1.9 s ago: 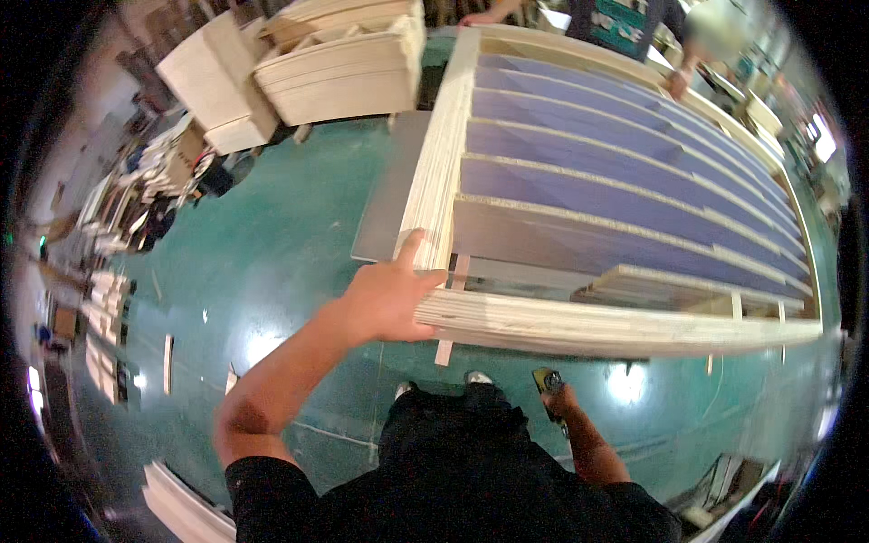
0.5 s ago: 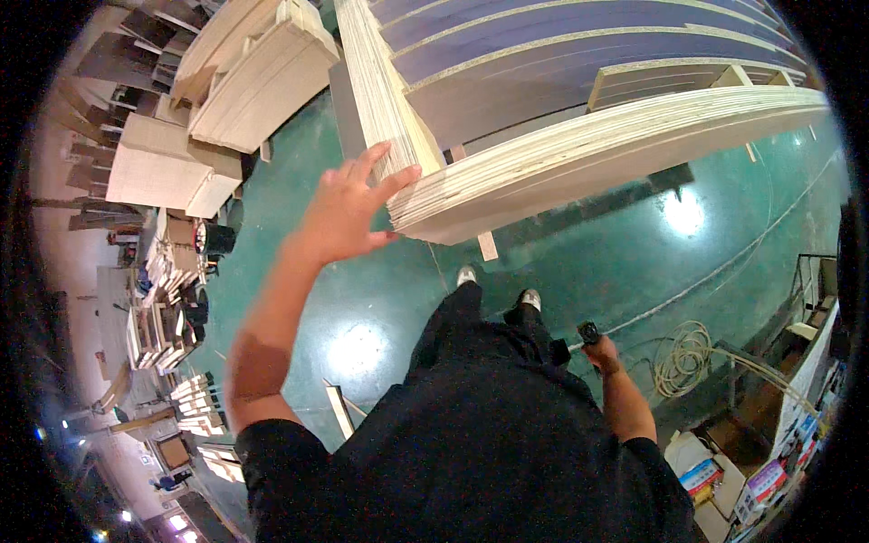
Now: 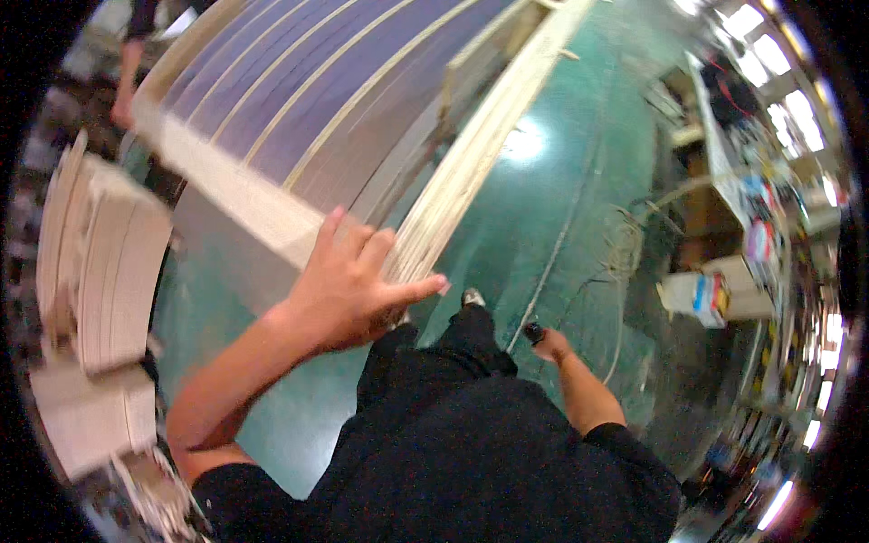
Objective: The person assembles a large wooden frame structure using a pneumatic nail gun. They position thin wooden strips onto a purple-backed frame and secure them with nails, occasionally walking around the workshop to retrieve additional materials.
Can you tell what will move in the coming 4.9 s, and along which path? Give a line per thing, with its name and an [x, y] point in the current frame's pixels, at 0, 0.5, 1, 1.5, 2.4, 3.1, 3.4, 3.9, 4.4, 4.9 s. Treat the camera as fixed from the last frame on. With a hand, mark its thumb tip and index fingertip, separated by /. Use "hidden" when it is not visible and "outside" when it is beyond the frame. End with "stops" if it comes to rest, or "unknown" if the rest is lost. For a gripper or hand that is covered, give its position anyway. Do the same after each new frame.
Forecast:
yellow and black pneumatic nail gun: [534, 334] [476, 399] [455, 427] [468, 407] [461, 412] [452, 413] [455, 418] [461, 416] [461, 422] [457, 415]
left hand: [394, 298]/[438, 279] [393, 309]/[422, 281] [373, 322]/[406, 285] [399, 351]/[418, 287] [406, 329]/[424, 272] [375, 299]/[418, 268] [376, 303]/[412, 272] [374, 306]/[416, 276] [371, 304]/[408, 274] [343, 294]/[399, 255]
right hand: [533, 346]/[538, 338] [471, 409]/[476, 411] [447, 435]/[451, 433] [459, 411]/[459, 413] [446, 420]/[453, 421] [442, 419]/[448, 420] [445, 423]/[450, 424] stops

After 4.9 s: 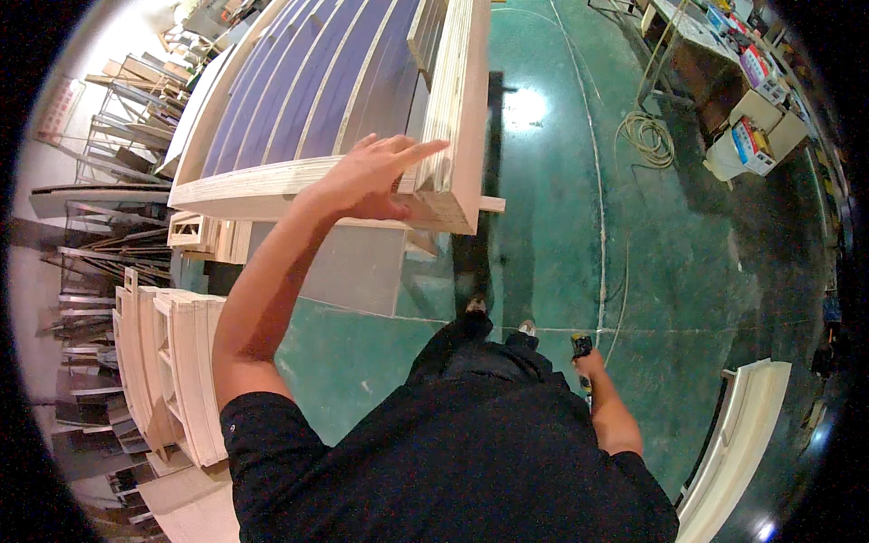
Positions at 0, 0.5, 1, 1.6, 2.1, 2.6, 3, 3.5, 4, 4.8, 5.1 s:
yellow and black pneumatic nail gun: [581, 350] [559, 363] [532, 353] [530, 315] [546, 207] [504, 200] [502, 199] [496, 195] [495, 195] [480, 193] [461, 192]
left hand: [417, 203]/[444, 146] [429, 194]/[429, 153] [422, 191]/[421, 154] [389, 202]/[396, 138] [341, 192]/[353, 159] [342, 192]/[355, 161] [341, 188]/[354, 159] [339, 189]/[353, 158] [341, 191]/[352, 158] [404, 169]/[472, 134] [405, 185]/[483, 161]
right hand: [576, 360]/[580, 359] [552, 368]/[555, 370] [521, 356]/[523, 360] [516, 311]/[525, 311] [515, 211]/[548, 192] [485, 214]/[514, 187] [480, 214]/[509, 181] [478, 207]/[510, 185] [476, 209]/[506, 185] [442, 230]/[468, 213] [423, 217]/[453, 201]

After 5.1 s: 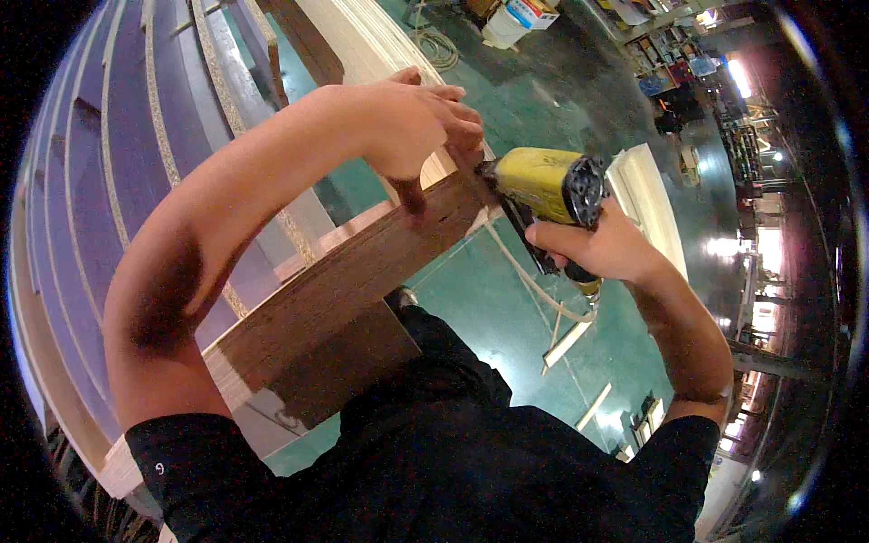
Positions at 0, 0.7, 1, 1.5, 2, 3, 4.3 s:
yellow and black pneumatic nail gun: [547, 191] [534, 168] [488, 164] [486, 156] [490, 158] [482, 156] [551, 195]
left hand: [408, 219]/[472, 147] [429, 236]/[436, 172] [433, 224]/[419, 187] [438, 212]/[424, 185] [442, 218]/[419, 178] [447, 212]/[424, 180] [385, 197]/[455, 106]
right hand: [531, 235]/[522, 203] [509, 177]/[509, 182] [462, 179]/[456, 166] [461, 181]/[455, 152] [466, 183]/[455, 156] [456, 178]/[457, 161] [534, 234]/[523, 204]

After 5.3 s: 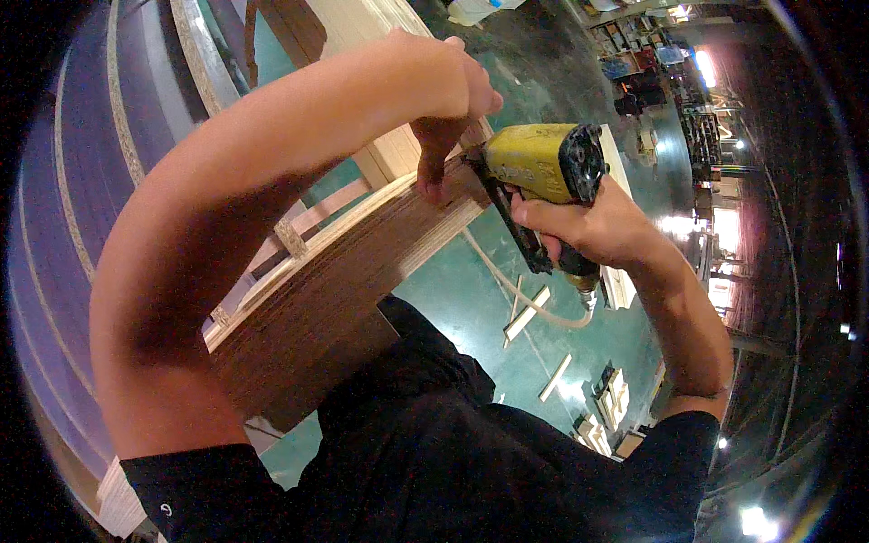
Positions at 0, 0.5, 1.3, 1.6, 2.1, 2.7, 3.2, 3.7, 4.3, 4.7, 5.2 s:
yellow and black pneumatic nail gun: [543, 168] [531, 172] [448, 328] [409, 370] [359, 421] [275, 462] [299, 435] [299, 418] [306, 415] [293, 422] [292, 415]
left hand: [424, 187]/[468, 108] [410, 189]/[462, 102] [366, 369]/[359, 353] [262, 509]/[258, 511] unknown
right hand: [519, 220]/[519, 202] [506, 220]/[507, 202] [431, 344]/[437, 334] [400, 384]/[405, 384] [348, 427]/[354, 423] [271, 476]/[272, 455] [290, 447]/[295, 436] [295, 433]/[293, 415] [301, 425]/[305, 423] [291, 429]/[290, 417] [290, 420]/[289, 412]

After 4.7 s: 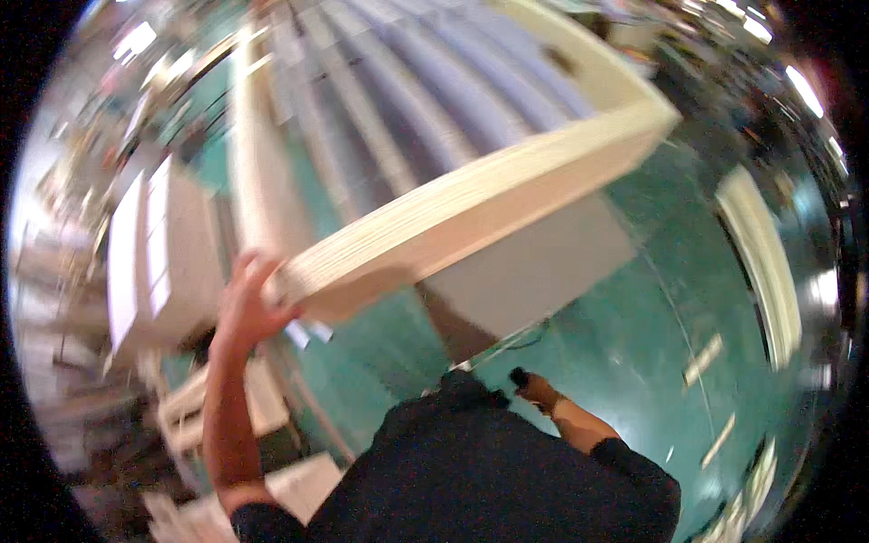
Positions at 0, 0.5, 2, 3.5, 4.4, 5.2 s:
yellow and black pneumatic nail gun: [520, 379] [514, 382] [514, 390] [400, 401] [303, 306] [339, 367]
left hand: [299, 305]/[286, 256] [291, 310]/[278, 264] [275, 315]/[295, 273] [280, 287]/[315, 264] [284, 277]/[303, 257] [274, 284]/[310, 270]
right hand: [516, 384]/[517, 375] [511, 384]/[510, 380] [503, 404]/[505, 384] [372, 411]/[394, 403] [279, 331]/[299, 303] [319, 378]/[332, 353]

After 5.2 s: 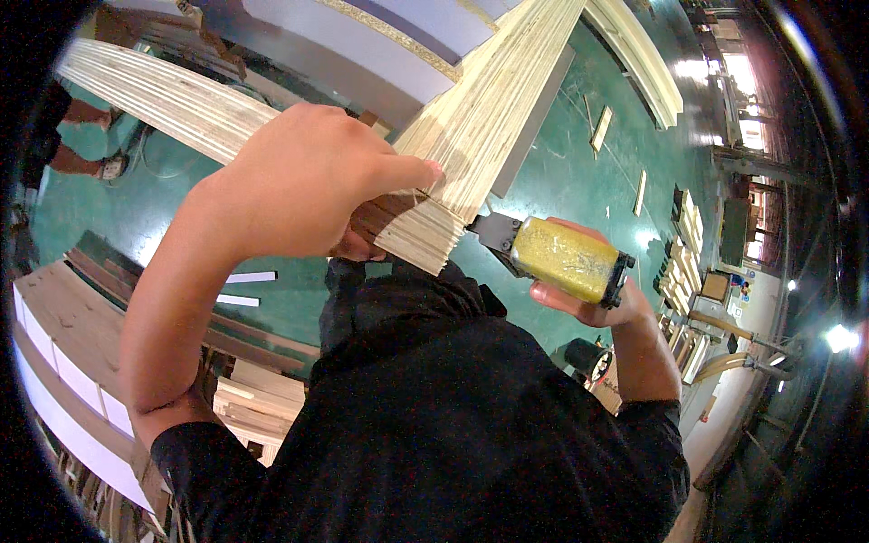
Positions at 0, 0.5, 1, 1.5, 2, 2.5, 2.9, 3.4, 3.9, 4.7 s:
yellow and black pneumatic nail gun: [562, 259] [566, 260] [554, 265] [609, 249] [556, 210] [531, 215] [530, 218] [556, 231] [561, 227] [556, 254]
left hand: [345, 248]/[429, 175] [342, 249]/[423, 177] [348, 239]/[423, 174] [361, 209]/[419, 163] [370, 220]/[446, 145] [361, 227]/[422, 159] [357, 225]/[425, 152] [357, 223]/[433, 134] [337, 270]/[327, 192] [501, 245]/[501, 237]
right hand: [533, 294]/[533, 254] [533, 298]/[534, 251] [525, 305]/[522, 255] [550, 306]/[541, 247] [521, 271]/[504, 214] [496, 283]/[486, 226] [494, 277]/[485, 234] [537, 285]/[525, 237] [553, 244]/[556, 231] [556, 285]/[551, 269]

